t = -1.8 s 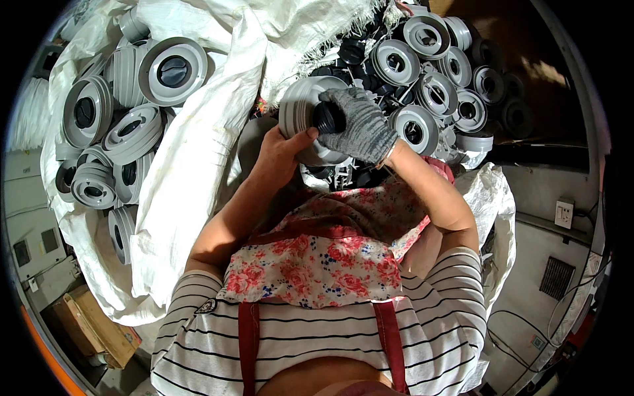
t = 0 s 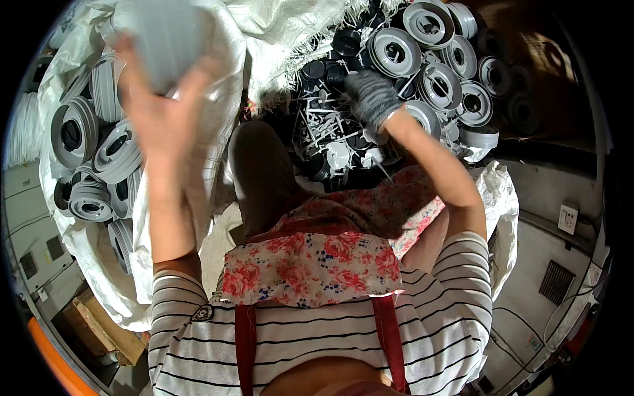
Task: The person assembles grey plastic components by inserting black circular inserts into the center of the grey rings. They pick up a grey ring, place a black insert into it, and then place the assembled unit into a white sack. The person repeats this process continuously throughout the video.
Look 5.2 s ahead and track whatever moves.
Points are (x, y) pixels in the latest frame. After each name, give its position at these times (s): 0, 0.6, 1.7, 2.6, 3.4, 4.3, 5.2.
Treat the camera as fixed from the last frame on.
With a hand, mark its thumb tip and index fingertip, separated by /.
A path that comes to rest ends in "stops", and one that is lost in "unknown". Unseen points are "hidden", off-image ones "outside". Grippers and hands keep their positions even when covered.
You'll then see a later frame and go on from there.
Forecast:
grey plastic ring: (168, 45) (127, 29) stops
grey plastic ring: (394, 52) (355, 64) (320, 163) (311, 150) (190, 56) (110, 197) (110, 197)
grey plastic ring: hidden hidden (442, 148) (442, 148) (440, 136) (270, 121) (325, 165)
black circular insert: hidden hidden (328, 161) (330, 151) hidden (108, 200) (108, 200)
left hand: (213, 69)/(146, 42) (325, 91)/(325, 92) (314, 146)/(319, 151) (319, 170)/(309, 149) (232, 104)/(173, 74) (271, 120)/(274, 118) (316, 151)/(326, 150)
right hand: (345, 97)/(348, 85) (371, 120)/(363, 98) (336, 170)/(316, 149) (340, 128)/(331, 142) (375, 116)/(397, 93) (337, 84)/(348, 74) (344, 167)/(327, 142)

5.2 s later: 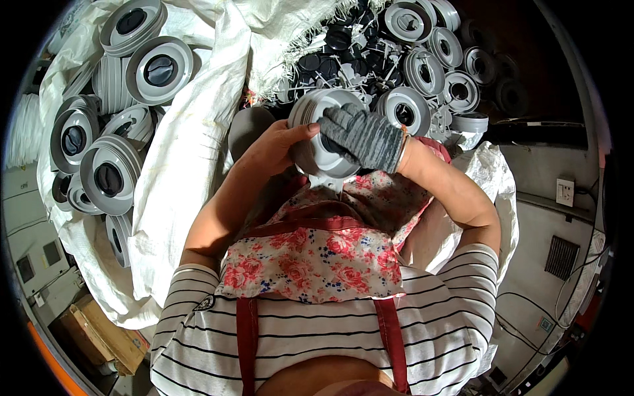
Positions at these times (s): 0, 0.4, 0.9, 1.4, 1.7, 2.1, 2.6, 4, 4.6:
grey plastic ring: (325, 133) (320, 122) (314, 104) (80, 76) (112, 129) stops
grey plastic ring: (403, 112) (403, 112) (403, 112) (393, 101) (321, 91) (299, 73) (318, 94) (320, 87) (75, 94)
grey plastic ring: (424, 71) (424, 71) (424, 71) (424, 71) (424, 71) (424, 71) (424, 71) (424, 71) (376, 62)
black circular insert: (334, 138) (332, 124) (334, 118) hidden hidden hidden hidden hidden hidden
left hand: (315, 124)/(324, 127) (325, 136)/(319, 132) (328, 142)/(312, 118) (301, 84)/(284, 71) (310, 94)/(319, 98) (301, 93)/(301, 90) (313, 109)/(314, 105) (322, 122)/(310, 102) (326, 79)/(320, 77)
right hand: (342, 145)/(325, 120) (325, 132)/(328, 118) (320, 123)/(329, 97) (370, 127)/(377, 96) (371, 80)/(376, 73) (384, 83)/(388, 81) (324, 109)/(332, 70) (333, 109)/(334, 125) (380, 95)/(379, 88)

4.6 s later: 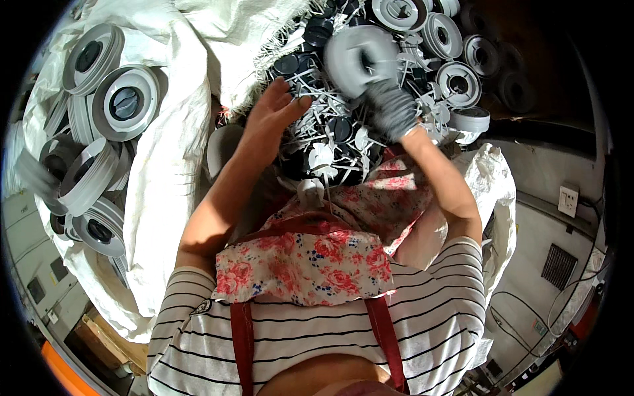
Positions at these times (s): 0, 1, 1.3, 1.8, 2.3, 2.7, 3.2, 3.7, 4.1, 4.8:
grey plastic ring: (362, 61) (289, 131) (292, 154) (296, 147) (300, 132) (307, 109) (72, 60) (87, 122) stops
grey plastic ring: (469, 119) (469, 119) (469, 119) (469, 119) (469, 119) (469, 119) (473, 124) (335, 118) (245, 138) (285, 164)
black circular insert: hidden (307, 123) (305, 146) (312, 145) (317, 123) (322, 117) (68, 61) (78, 126) stops
black circular insert: hidden hidden hidden hidden hidden hidden hidden hidden (343, 116) (308, 147)
left hand: (298, 94)/(295, 87) (288, 135)/(294, 126) (287, 145)/(292, 138) (289, 126)/(298, 130) (317, 150)/(309, 136) (313, 152)/(303, 129) (197, 72)/(167, 47) (286, 104)/(309, 99) (254, 128)/(259, 120) (285, 145)/(294, 141)
right hand: (368, 98)/(367, 89) (310, 138)/(312, 109) (310, 163)/(295, 128) (316, 157)/(300, 131) (313, 134)/(320, 129) (325, 128)/(328, 131) (462, 120)/(464, 113) (377, 100)/(374, 81) (346, 125)/(352, 113) (311, 165)/(294, 125)

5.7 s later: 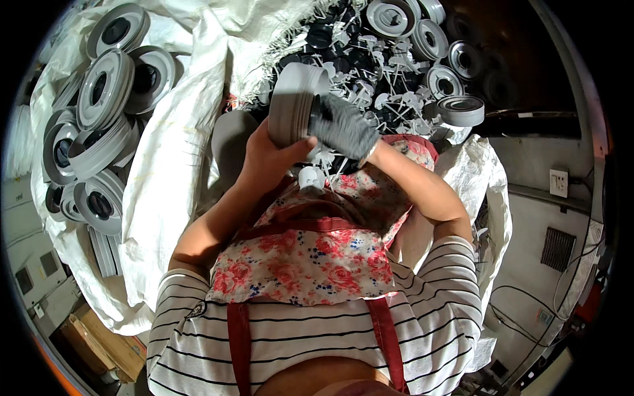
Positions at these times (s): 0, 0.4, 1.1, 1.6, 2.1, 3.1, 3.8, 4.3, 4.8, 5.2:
grey plastic ring: (297, 105) (85, 41) hidden hidden hidden hidden hidden hidden hidden hidden
grey plastic ring: (461, 110) (470, 114) (297, 100) (244, 106) (281, 123) (287, 98) hidden hidden hidden hidden
grey plastic ring: (444, 84) (444, 84) (444, 84) (444, 84) (444, 84) (444, 84) (443, 86) (393, 68) (280, 109) (291, 108)
grey plastic ring: hidden hidden hidden hidden hidden hidden hidden (377, 74) (294, 107) (309, 107)
black circular insert: (317, 114) (76, 51) hidden hidden hidden hidden hidden hidden hidden hidden
black circular insert: hidden hidden hidden (356, 99) (306, 114) (299, 104) hidden hidden hidden hidden
left hand: (312, 141)/(299, 122) (103, 56)/(59, 60) (261, 100)/(280, 99) (267, 111)/(261, 103) (282, 118)/(290, 116) (303, 132)/(291, 113) (172, 54)/(151, 37) (293, 83)/(287, 67) (255, 105)/(274, 94) (281, 103)/(292, 105)
right hand: (310, 115)/(308, 109) (432, 107)/(450, 97) (347, 101)/(343, 99) (358, 95)/(359, 83) (305, 134)/(302, 94) (303, 109)/(304, 99) (422, 83)/(440, 86) (419, 63)/(412, 61) (343, 78)/(341, 71) (298, 117)/(306, 107)

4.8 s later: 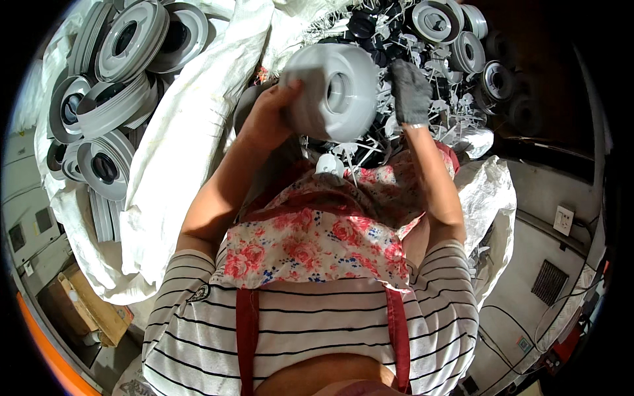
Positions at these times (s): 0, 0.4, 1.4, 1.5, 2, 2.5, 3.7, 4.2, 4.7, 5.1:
grey plastic ring: (322, 92) (333, 93) (327, 88) (304, 76) (278, 69) (335, 101) outside (173, 25) stops
grey plastic ring: (339, 93) (355, 97) (364, 107) (398, 88) (423, 84) (423, 84) (428, 78) (330, 71) (298, 56) (266, 30)
grey ring with black center: (179, 37) (179, 37) (179, 37) (179, 37) (179, 37) (179, 37) (179, 37) (179, 37) (182, 95) (129, 110)
black circular insert: hidden hidden hidden hidden (323, 131) (351, 100) hidden (172, 23) stops
black circular insert: hidden hidden hidden hidden hidden hidden hidden hidden (367, 52) (383, 65)
left hand: (295, 83)/(315, 74) (322, 86)/(331, 89) (329, 113)/(319, 84) (311, 98)/(299, 80) (303, 93)/(285, 86) (330, 99)/(333, 97) unknown
right hand: (387, 73)/(385, 66) (338, 104)/(346, 95) (395, 83)/(383, 84) (420, 77)/(414, 79) (332, 129)/(326, 123) (361, 89)/(364, 80) (392, 75)/(409, 64) (343, 105)/(344, 80) (367, 53)/(371, 42) (392, 56)/(391, 51)

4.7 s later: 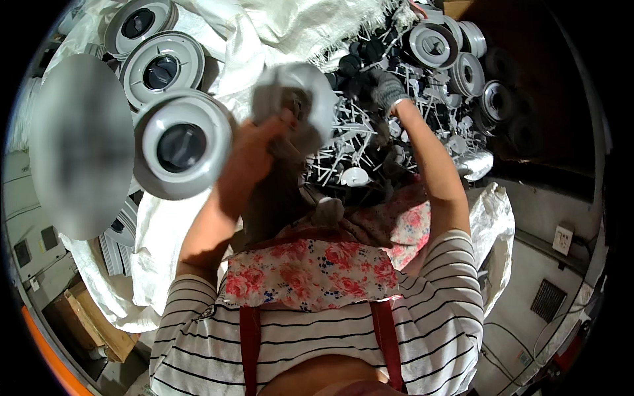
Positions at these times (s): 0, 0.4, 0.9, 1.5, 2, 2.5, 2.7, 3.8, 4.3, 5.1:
grey plastic ring: (293, 107) (259, 81) (315, 164) (316, 147) (66, 100) (79, 89) stops
grey plastic ring: (432, 45) (432, 45) (432, 45) (432, 45) (432, 45) (425, 61) (383, 97) (325, 143) (326, 176) (313, 189)
grey plastic ring: (467, 74) (467, 74) (467, 74) (467, 74) (467, 74) (467, 83) (428, 130) (398, 151) stops
grey ring with black center: (181, 145) (130, 160) stops
black circular insert: (365, 83) (379, 111) (327, 169) (332, 157) (65, 75) hidden hidden hidden hidden hidden
black circular insert: hidden hidden hidden hidden hidden hidden hidden (336, 141) (340, 169) (326, 186)
left hand: (280, 117)/(286, 114) (227, 97)/(245, 92) (309, 166)/(311, 171) (321, 188)/(313, 170) (243, 90)/(197, 45) (347, 119)/(342, 89) (358, 127)/(346, 102) (321, 153)/(320, 146) (328, 187)/(328, 172) (313, 198)/(315, 186)
right hand: (364, 85)/(368, 72) (388, 103)/(387, 94) (322, 186)/(317, 141) (330, 161)/(329, 163) (434, 65)/(457, 61) (441, 76)/(450, 80) (403, 110)/(408, 111) (325, 163)/(332, 120) (333, 184)/(333, 156) (325, 202)/(320, 165)

